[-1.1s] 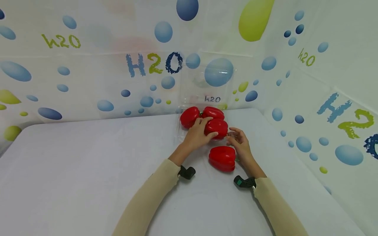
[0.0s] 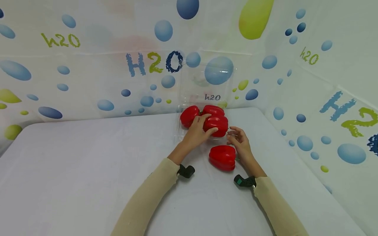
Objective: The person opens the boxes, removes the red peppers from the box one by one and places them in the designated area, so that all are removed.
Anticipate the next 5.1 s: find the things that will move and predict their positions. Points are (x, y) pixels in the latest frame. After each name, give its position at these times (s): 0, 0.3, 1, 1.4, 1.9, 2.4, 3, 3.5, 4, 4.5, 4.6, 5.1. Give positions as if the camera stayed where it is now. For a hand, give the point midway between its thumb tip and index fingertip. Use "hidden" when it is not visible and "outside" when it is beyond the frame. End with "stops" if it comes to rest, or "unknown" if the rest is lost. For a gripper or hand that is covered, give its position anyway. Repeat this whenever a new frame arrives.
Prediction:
red bell pepper: (216, 127) (215, 126) (215, 124) (216, 124) (217, 126) (219, 129) (217, 132) (215, 133) (213, 133) (209, 134) (208, 134) (206, 135)
left hand: (206, 124) (205, 123) (205, 122) (205, 122) (206, 123) (207, 126) (206, 128) (203, 130) (201, 130) (197, 131) (196, 131) (194, 133)

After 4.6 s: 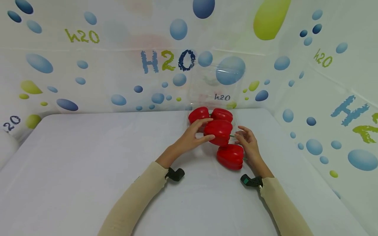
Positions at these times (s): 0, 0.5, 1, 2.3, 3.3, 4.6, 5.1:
red bell pepper: (218, 132) (216, 133) (214, 135) (210, 140) (208, 144) (206, 148) (205, 150)
left hand: (206, 129) (204, 130) (202, 132) (198, 136) (195, 139) (194, 143) (194, 144)

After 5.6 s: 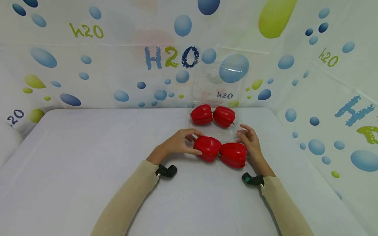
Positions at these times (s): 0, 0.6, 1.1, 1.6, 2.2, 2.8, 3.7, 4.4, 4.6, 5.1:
left hand: (195, 144) (195, 143) (193, 141) (191, 139) (190, 137) (190, 134) (192, 131) (192, 127) (193, 126) (194, 121)

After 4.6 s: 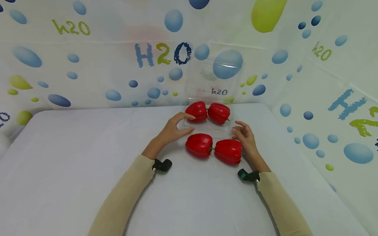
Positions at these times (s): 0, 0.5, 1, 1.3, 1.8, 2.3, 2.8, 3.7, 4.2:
left hand: (187, 124) (188, 120) (190, 114) (191, 113) (192, 111) stops

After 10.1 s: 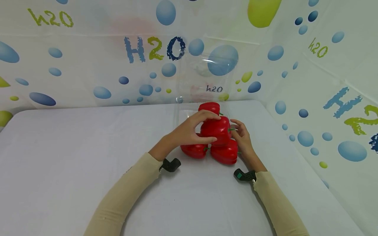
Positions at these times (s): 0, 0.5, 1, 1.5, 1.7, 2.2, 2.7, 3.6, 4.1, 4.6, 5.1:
red bell pepper: (215, 130) (219, 138) (224, 146) (226, 153) (228, 157) (228, 162) (227, 166) (225, 174) (224, 175) stops
left hand: (210, 129) (215, 137) (220, 145) (222, 152) (223, 156) (225, 161) (222, 166) (220, 174) stops

